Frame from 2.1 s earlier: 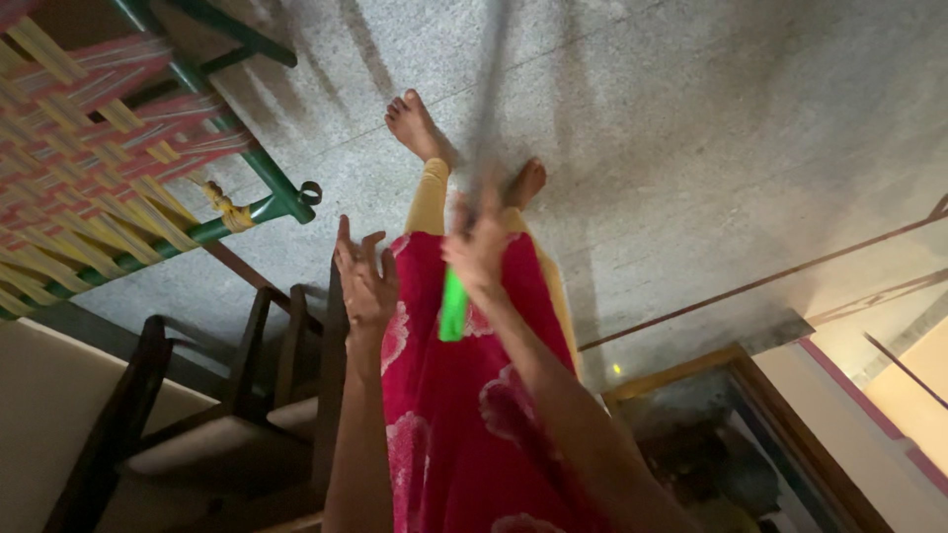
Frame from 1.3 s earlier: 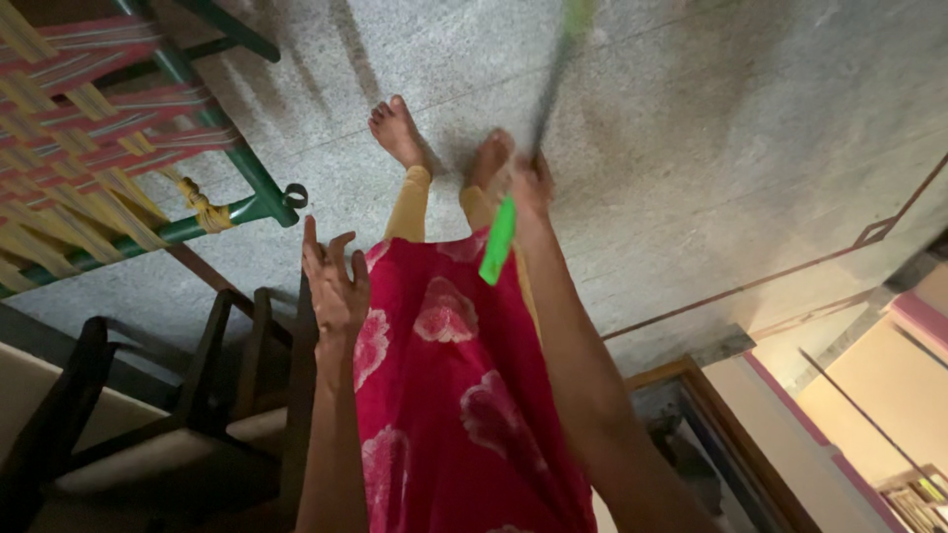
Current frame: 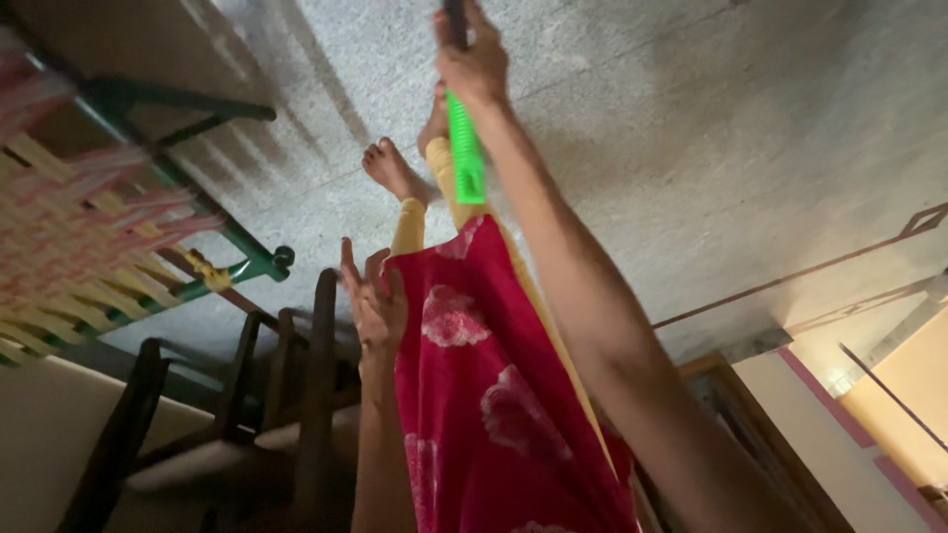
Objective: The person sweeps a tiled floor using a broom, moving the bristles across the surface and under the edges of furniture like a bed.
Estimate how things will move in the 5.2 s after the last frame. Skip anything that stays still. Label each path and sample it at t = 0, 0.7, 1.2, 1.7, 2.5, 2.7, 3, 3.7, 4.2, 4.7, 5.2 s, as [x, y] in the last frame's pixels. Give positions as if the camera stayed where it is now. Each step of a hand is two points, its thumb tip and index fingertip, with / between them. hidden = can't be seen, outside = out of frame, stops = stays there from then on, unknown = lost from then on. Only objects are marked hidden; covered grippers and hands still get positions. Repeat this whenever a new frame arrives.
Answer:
broom with metal handle and green grip: [455, 18] [684, 133] [727, 151] outside [629, 177] [584, 146] outside [621, 183] outside [490, 170] [513, 187]
left hand: [391, 264]/[384, 249] [448, 214]/[438, 195] [421, 209]/[417, 177] [248, 111]/[245, 87] [244, 112]/[260, 88] [254, 128]/[257, 98] [275, 129]/[289, 106] [265, 129]/[274, 98] [260, 108]/[264, 96] [264, 119]/[271, 92] [283, 132]/[287, 106]
right hand: [435, 20]/outside [639, 175]/[636, 179] [642, 203]/[644, 201] [310, 30]/outside [594, 188]/[605, 189] [536, 203]/[543, 202] [329, 148]/[346, 103] [569, 225]/[585, 221] [358, 192]/[388, 156] [455, 261]/[473, 240] [461, 312]/[479, 291]

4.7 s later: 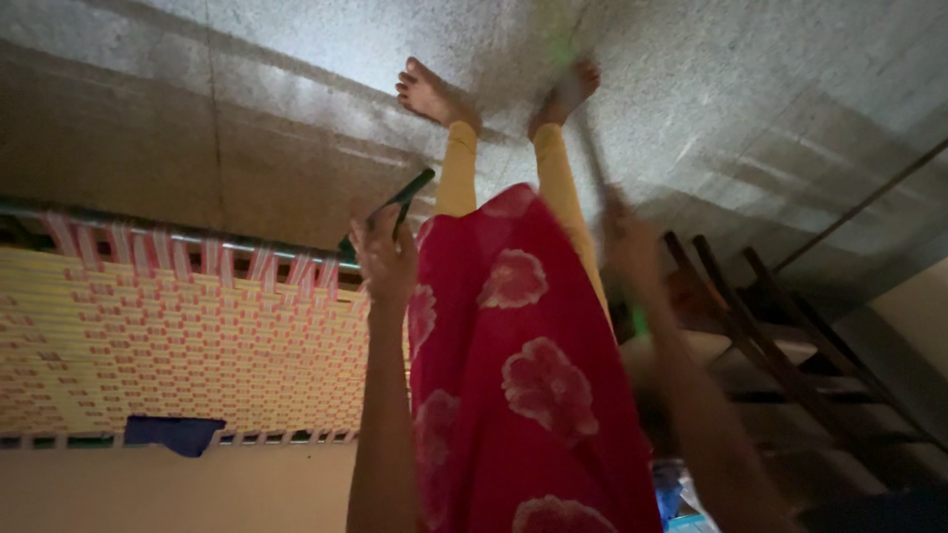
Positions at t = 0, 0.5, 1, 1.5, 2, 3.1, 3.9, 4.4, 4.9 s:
broom with metal handle and green grip: [582, 118] [603, 128] [641, 139] [572, 94] [288, 140] [134, 86] outside outside outside
left hand: [401, 231]/[395, 211] [414, 231]/[407, 213] [412, 220]/[407, 202] [402, 230]/[393, 211] [379, 239]/[354, 224] [319, 218]/[301, 207] [298, 192]/[283, 181] [152, 168]/[172, 166] [132, 236]/[92, 224]
right hand: [600, 218]/[606, 189] [621, 268]/[628, 240] [674, 254]/[684, 235] [595, 236]/[609, 200] [414, 196]/[387, 164] [314, 218]/[330, 163] [522, 33]/[543, 44] [270, 173]/[296, 131] [64, 148]/[60, 118]

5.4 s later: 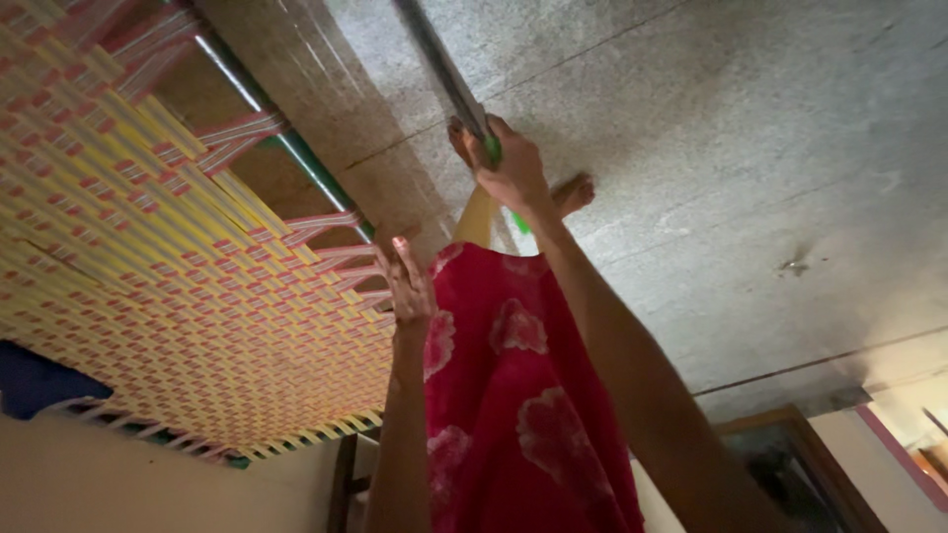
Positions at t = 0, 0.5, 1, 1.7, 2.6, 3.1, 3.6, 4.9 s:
broom with metal handle and green grip: [425, 37] [649, 202] [475, 55] [521, 50] [579, 79] [589, 62] [735, 199] [687, 211]
left hand: [415, 262]/[400, 242] [424, 250]/[417, 231] [411, 251]/[388, 230] [392, 249]/[380, 222] [405, 243]/[382, 218] [446, 256]/[439, 248] [440, 254]/[433, 244] [436, 260]/[418, 235]
right hand: [467, 142]/[479, 124] [585, 277]/[586, 280] [487, 267]/[499, 231] [498, 168]/[504, 150] [550, 187]/[579, 159] [576, 64]/[587, 51] [685, 245]/[669, 258] [639, 301]/[636, 303]

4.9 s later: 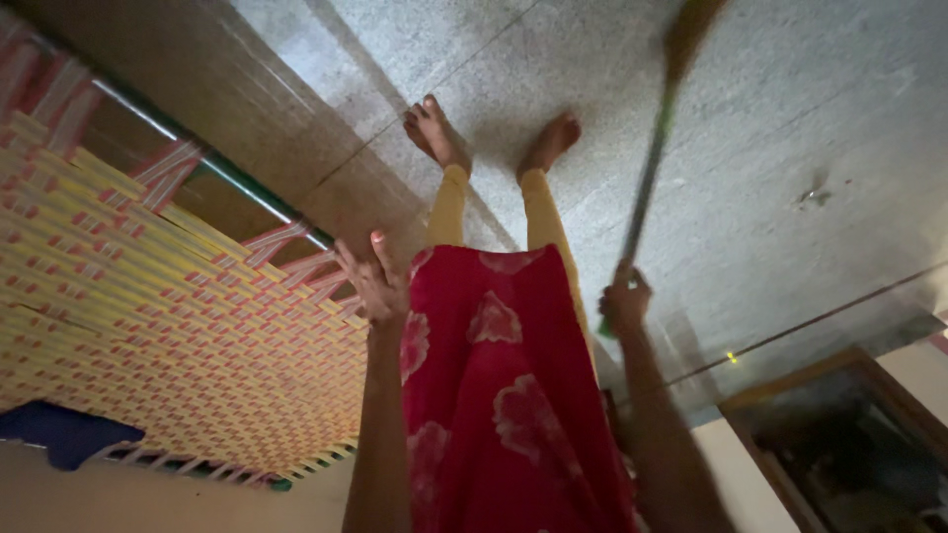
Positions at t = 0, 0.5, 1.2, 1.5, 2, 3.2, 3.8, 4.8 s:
broom with metal handle and green grip: [655, 155] [549, 101] [561, 22] [760, 54] outside [773, 19] outside outside
left hand: [389, 252]/[365, 230] [382, 242]/[344, 223] [434, 211]/[426, 200] [478, 170]/[471, 159] [489, 163]/[478, 154] [448, 23]/[440, 34] outside outside
right hand: [621, 259]/[623, 262] [551, 229]/[561, 211] [586, 159]/[591, 148] [715, 163]/[703, 173] [599, 141]/[605, 123] [699, 92]/[688, 111] [367, 8]/outside [655, 35]/[669, 43]

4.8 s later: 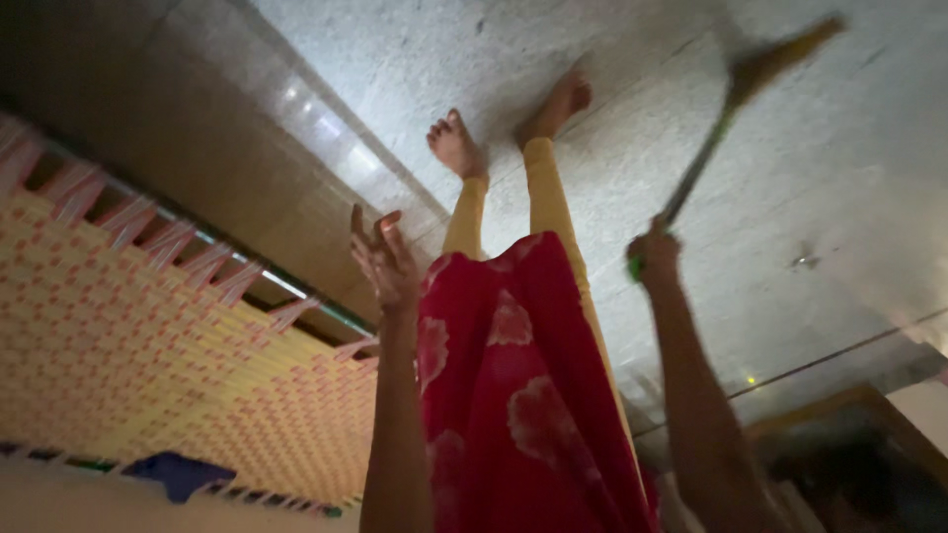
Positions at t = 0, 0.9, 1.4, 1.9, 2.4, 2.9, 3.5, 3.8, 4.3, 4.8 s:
broom with metal handle and green grip: [701, 160] [502, 13] [763, 132] [784, 27] outside [820, 67] [870, 59] outside outside [803, 154]
left hand: [387, 227]/[395, 217] [443, 204]/[441, 196] [511, 165]/[497, 159] [535, 158]/[507, 148] [588, 141]/[555, 138] [602, 123]/[564, 127] [630, 84]/[588, 88] [617, 25]/[584, 35] outside/[572, 17] outside/[654, 7]
right hand: [634, 218]/[646, 217] [515, 71]/[525, 62] [706, 194]/[678, 209] [729, 91]/[719, 89] outside [761, 139]/[739, 150] [796, 140]/[771, 134] [725, 42]/[725, 21] outside [821, 142]/[788, 150]

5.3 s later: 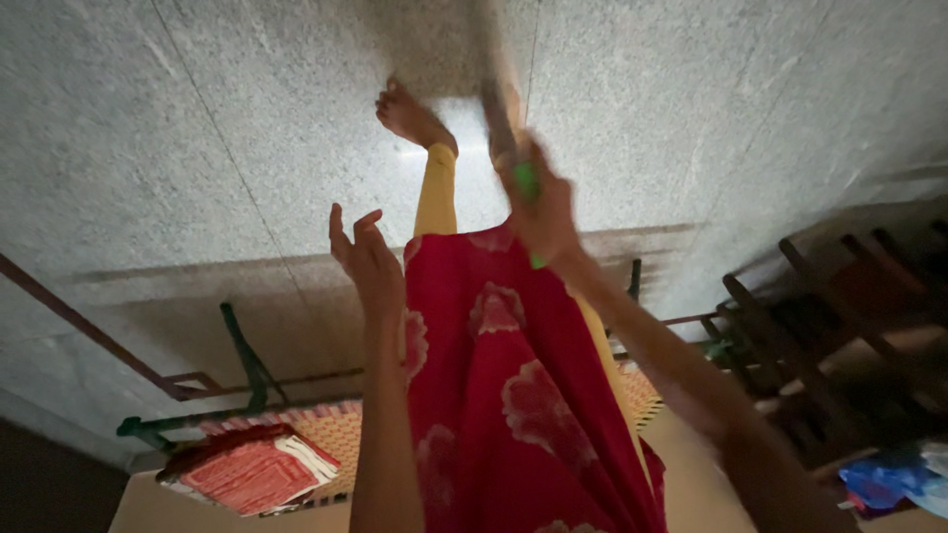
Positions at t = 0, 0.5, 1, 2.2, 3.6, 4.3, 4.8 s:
broom with metal handle and green grip: [489, 59] [207, 44] outside outside outside outside outside
left hand: [368, 226]/[378, 213] [314, 243]/[331, 227] [333, 190]/[348, 185] outside outside outside outside
right hand: [505, 164]/[531, 130] [334, 150]/[346, 132] outside outside outside outside outside

